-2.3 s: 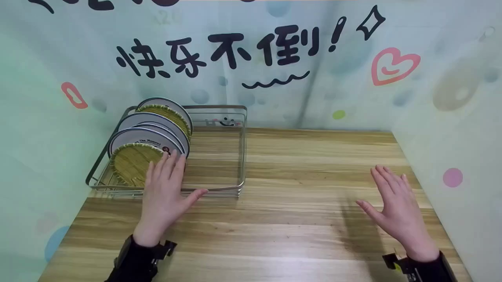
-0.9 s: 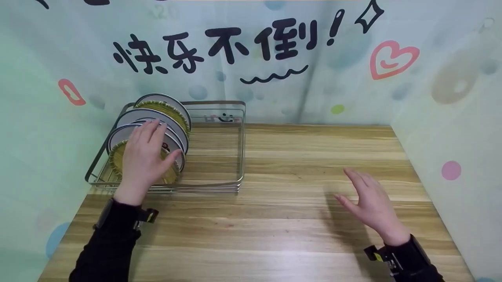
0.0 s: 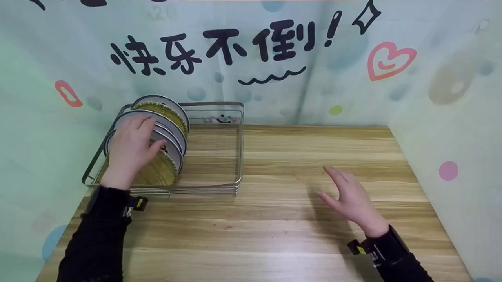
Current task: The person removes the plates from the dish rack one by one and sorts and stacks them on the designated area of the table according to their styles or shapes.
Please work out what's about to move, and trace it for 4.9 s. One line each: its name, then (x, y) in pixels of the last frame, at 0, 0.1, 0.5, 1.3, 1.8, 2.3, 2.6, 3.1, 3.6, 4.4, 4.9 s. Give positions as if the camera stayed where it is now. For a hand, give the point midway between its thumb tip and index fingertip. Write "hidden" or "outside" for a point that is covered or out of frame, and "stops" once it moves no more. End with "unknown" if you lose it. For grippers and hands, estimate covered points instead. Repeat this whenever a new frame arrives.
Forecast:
white plate with red Chinese characters: (155, 146) (155, 146) (155, 146) (155, 144) (156, 145) (156, 145) (160, 149) (174, 140) (186, 130) (204, 125) (219, 130)
left hand: (158, 125) (157, 125) (155, 123) (150, 130) (151, 129) (148, 127) (148, 121) (154, 110) (165, 99) (172, 95) (182, 102)
right hand: (321, 174) (319, 174) (313, 172) (305, 169) (299, 166) (299, 167) (296, 167) (292, 163) (288, 160) (282, 159) (280, 159)

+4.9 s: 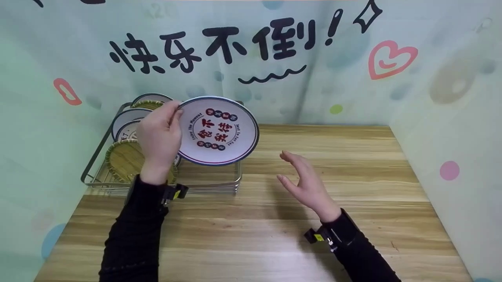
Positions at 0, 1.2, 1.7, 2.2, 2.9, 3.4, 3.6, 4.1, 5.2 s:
white plate with red Chinese characters: (217, 130) (242, 140) (252, 146) (261, 147) (271, 151) (285, 150) (290, 151) (299, 154) (331, 160)
left hand: (181, 101) (207, 111) (217, 118) (226, 124) (233, 132) (227, 142) (226, 145) (221, 151) (199, 156)
right hand: (279, 158) (274, 149) (284, 149) (295, 144) (305, 144) (316, 145) (321, 147) (329, 152) (361, 158)

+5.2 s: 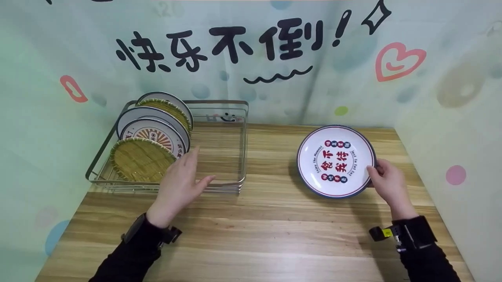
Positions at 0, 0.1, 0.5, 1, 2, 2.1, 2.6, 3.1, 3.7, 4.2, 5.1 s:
white plate with red Chinese characters: (336, 161) (339, 162) (346, 163) (353, 165) (359, 166) stops
left hand: (204, 156) (203, 155) (194, 152) (179, 144) (158, 130) (158, 129) (158, 126) (160, 124) (156, 118) (155, 113) (157, 110)
right hand: (367, 160) (369, 160) (377, 162) (383, 163) (390, 166) (389, 167) (390, 168) (391, 171) (397, 165) (395, 162) (382, 155)

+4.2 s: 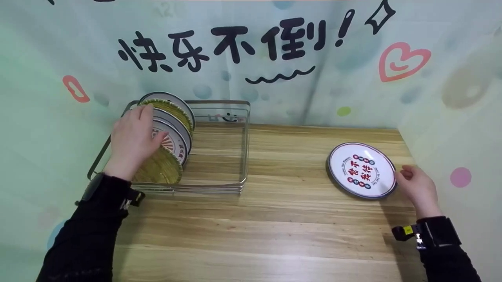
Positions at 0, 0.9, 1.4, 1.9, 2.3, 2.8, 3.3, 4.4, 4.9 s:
blue-rimmed white plate with black characters: (158, 118) (158, 118) (158, 118) (158, 118) (158, 118) (163, 123) (163, 123) (169, 127) (180, 131)
left hand: (156, 113) (158, 110) (160, 109) (161, 106) (162, 107) (157, 113) (155, 110) (153, 109) (170, 103)
right hand: (398, 163) (385, 157) (375, 158) (367, 159) (362, 159) (358, 159) (350, 158) (340, 159) (338, 159)

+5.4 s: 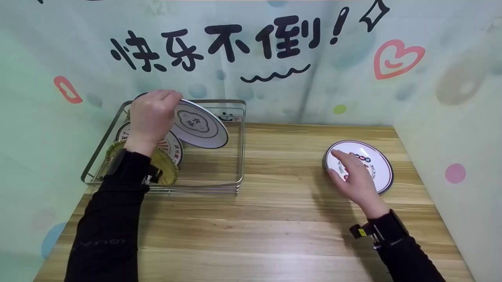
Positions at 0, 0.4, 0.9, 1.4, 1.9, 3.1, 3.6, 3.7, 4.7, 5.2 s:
blue-rimmed white plate with black characters: (191, 121) (203, 121) (212, 122) (215, 122) (224, 124) (250, 137) (256, 141) (256, 141) (265, 141) (273, 139)
left hand: (171, 91) (179, 88) (184, 88) (185, 88) (192, 91) (219, 103) (225, 108) (225, 108) (233, 107) (233, 115)
right hand: (330, 155) (320, 154) (312, 154) (302, 154) (292, 153) (280, 148) (286, 150) (286, 150) (297, 148) (303, 146)

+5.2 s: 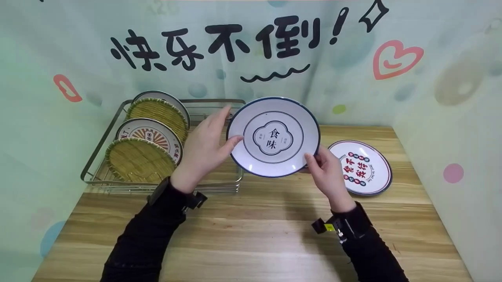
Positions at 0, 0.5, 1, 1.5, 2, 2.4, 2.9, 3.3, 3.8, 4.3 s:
blue-rimmed white plate with black characters: (273, 138) (282, 138) (292, 139) (301, 142) (311, 145) (319, 147) (329, 152) (339, 155) (351, 160) (361, 163)
left hand: (234, 114) (231, 126) (225, 135) (220, 139) (213, 142) (207, 145) (203, 148) (201, 149) (198, 150) (189, 147)
right hand: (303, 145) (311, 145) (320, 148) (329, 151) (338, 153) (345, 156) (355, 161) (365, 164) (378, 169) (386, 173)

